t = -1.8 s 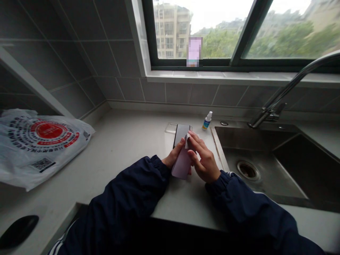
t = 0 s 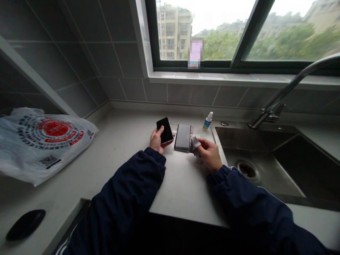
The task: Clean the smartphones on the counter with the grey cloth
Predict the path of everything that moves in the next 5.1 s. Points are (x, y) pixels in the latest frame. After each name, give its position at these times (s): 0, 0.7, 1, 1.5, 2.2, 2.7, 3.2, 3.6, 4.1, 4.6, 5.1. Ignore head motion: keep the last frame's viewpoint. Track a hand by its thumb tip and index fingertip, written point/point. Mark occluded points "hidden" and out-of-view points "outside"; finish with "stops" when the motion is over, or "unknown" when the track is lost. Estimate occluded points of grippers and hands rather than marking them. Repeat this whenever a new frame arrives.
lilac-backed smartphone: (165, 132) (169, 135) (169, 134) (169, 135) (170, 134) stops
grey cloth: (195, 145) (194, 145) (193, 146) (193, 146) (192, 146) (193, 147) (193, 151) (194, 150) (189, 151) stops
left hand: (164, 125)/(165, 127) (167, 129)/(165, 128) (165, 129)/(163, 127) (164, 131)/(163, 127) (171, 139)/(166, 128) (172, 140)/(165, 127) (173, 141)/(166, 127) (174, 142)/(169, 126) (175, 144)/(171, 126) (176, 145)/(172, 126) (169, 135)/(172, 136)
right hand: (193, 141)/(192, 141) (192, 142)/(190, 142) (192, 142)/(189, 143) (191, 143)/(189, 143) (190, 144)/(189, 144) (191, 143)/(190, 143) (190, 145)/(190, 147) (190, 145)/(189, 146) (186, 150)/(187, 150) stops

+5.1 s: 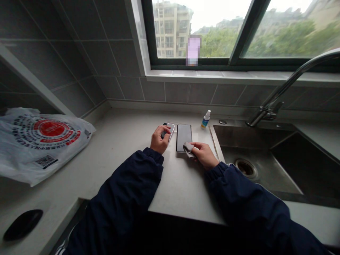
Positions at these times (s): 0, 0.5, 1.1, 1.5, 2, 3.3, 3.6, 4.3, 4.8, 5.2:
white-backed smartphone: (184, 137) (184, 138) (178, 139) (175, 143) (172, 141) (178, 148) (178, 151) (177, 147) (176, 148) (175, 152)
grey cloth: (188, 149) (188, 149) (186, 152) (185, 155) (190, 147) (195, 144) (196, 145) (194, 144) (200, 141) (185, 139)
left hand: (167, 134)/(169, 135) (171, 134)/(171, 134) (164, 126)/(179, 128) (164, 129)/(184, 133) (163, 127)/(180, 130) (172, 130)/(189, 140) (176, 132)/(190, 143) (170, 128)/(187, 140) (169, 129)/(188, 139) (173, 131)/(192, 141)
right hand: (186, 147)/(184, 147) (185, 147)/(184, 147) (183, 149)/(182, 150) (181, 153)/(181, 154) (191, 142)/(191, 143) (196, 138)/(194, 136) (197, 138)/(195, 134) (193, 140)/(194, 136) (201, 135)/(205, 135) (187, 149)/(181, 139)

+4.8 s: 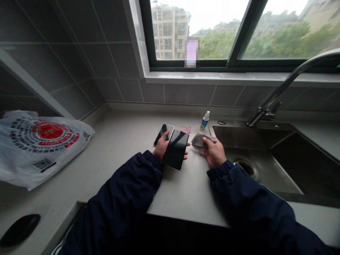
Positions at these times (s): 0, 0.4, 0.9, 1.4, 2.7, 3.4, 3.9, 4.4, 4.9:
white-backed smartphone: (176, 149) (175, 154) (176, 158) (176, 161) (180, 150) (179, 161) (177, 151) (175, 147) (175, 146)
grey cloth: (200, 142) (185, 140) (186, 140) (182, 147) (178, 150) (185, 139) (186, 143) (182, 148) (173, 156)
left hand: (169, 130)/(188, 139) (172, 132)/(192, 141) (175, 135)/(195, 148) (174, 134)/(194, 143) (166, 131)/(190, 139) (177, 134)/(195, 139) (176, 131)/(188, 135) (173, 129)/(185, 131) (173, 129)/(185, 134)
right hand: (201, 136)/(204, 136) (186, 150)/(181, 140) (183, 152)/(181, 137) (179, 158)/(177, 140) (179, 170)/(168, 158) (185, 149)/(180, 137) (186, 148)/(182, 137) (182, 158)/(176, 149) (179, 174)/(168, 162)

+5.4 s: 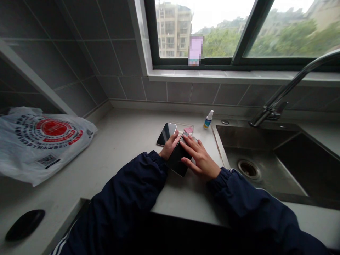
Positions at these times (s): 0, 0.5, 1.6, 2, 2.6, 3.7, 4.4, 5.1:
white-backed smartphone: (180, 157) (181, 157) (181, 160) (182, 160) (183, 159) (179, 147) (173, 141) (176, 143)
grey cloth: (184, 137) (191, 142) (185, 137) (185, 138) (193, 141) (185, 139) (180, 147) (179, 150)
left hand: (180, 130)/(194, 134) (181, 130)/(195, 134) (179, 131)/(197, 137) (180, 132)/(198, 139) (182, 134)/(200, 144) (173, 127)/(188, 130) (163, 128)/(180, 129) (160, 131)/(182, 132)
right hand: (182, 159)/(179, 142) (187, 151)/(183, 141) (186, 153)/(183, 136) (186, 151)/(183, 137) (191, 146)/(188, 136) (188, 150)/(184, 139) (187, 157)/(180, 152) (182, 159)/(173, 157)

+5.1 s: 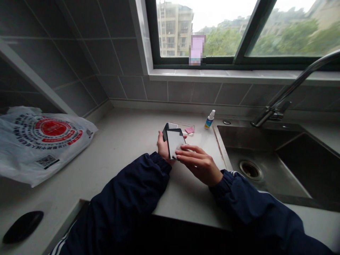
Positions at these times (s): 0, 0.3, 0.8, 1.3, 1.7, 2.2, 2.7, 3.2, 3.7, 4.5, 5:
white-backed smartphone: (176, 143) (180, 140) (185, 145) (188, 154) (188, 155) (187, 149) (185, 148) (177, 142) (178, 139) (179, 135) (187, 128)
grey cloth: (180, 150) (177, 152) (182, 141) (193, 135) (202, 142) (199, 141) (187, 141) (176, 153) (183, 157) (190, 151) (195, 145)
left hand: (161, 131)/(183, 132) (162, 130)/(187, 135) (171, 132)/(196, 136) (188, 139)/(198, 137) (199, 149)/(199, 136) (186, 133)/(196, 138) (179, 130)/(195, 132) (162, 128)/(183, 131) (166, 129)/(183, 129) (176, 127)/(181, 126) (180, 129)/(181, 130)
right hand: (183, 160)/(175, 158) (180, 164)/(172, 160) (183, 158)/(176, 144) (189, 149)/(193, 130) (202, 139)/(198, 131) (200, 138)/(198, 133) (186, 153)/(182, 139) (179, 173)/(170, 158) (183, 159)/(175, 151) (188, 152)/(182, 141) (195, 143)/(194, 137)

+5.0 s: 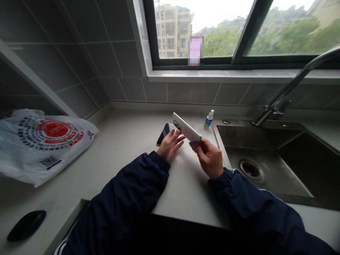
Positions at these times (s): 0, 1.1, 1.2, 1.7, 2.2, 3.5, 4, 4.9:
white-backed smartphone: (186, 128) (175, 137) (174, 137) (173, 140) (182, 149) (183, 152) (181, 148) (184, 153)
grey cloth: (194, 145) (185, 162) (184, 164) (199, 144) (186, 143) (190, 140) (180, 151) (186, 138)
left hand: (179, 130)/(180, 130) (160, 129)/(182, 127) (159, 129)/(181, 127) (159, 130)/(181, 130) (176, 134)/(192, 135) (178, 134)/(194, 136) (173, 134)/(193, 140) (180, 136)/(194, 134)
right hand: (194, 143)/(193, 137) (182, 152)/(180, 154) (181, 154)/(179, 156) (200, 137)/(197, 137) (184, 155)/(182, 139) (186, 153)/(184, 136) (182, 163)/(173, 157) (183, 156)/(185, 135)

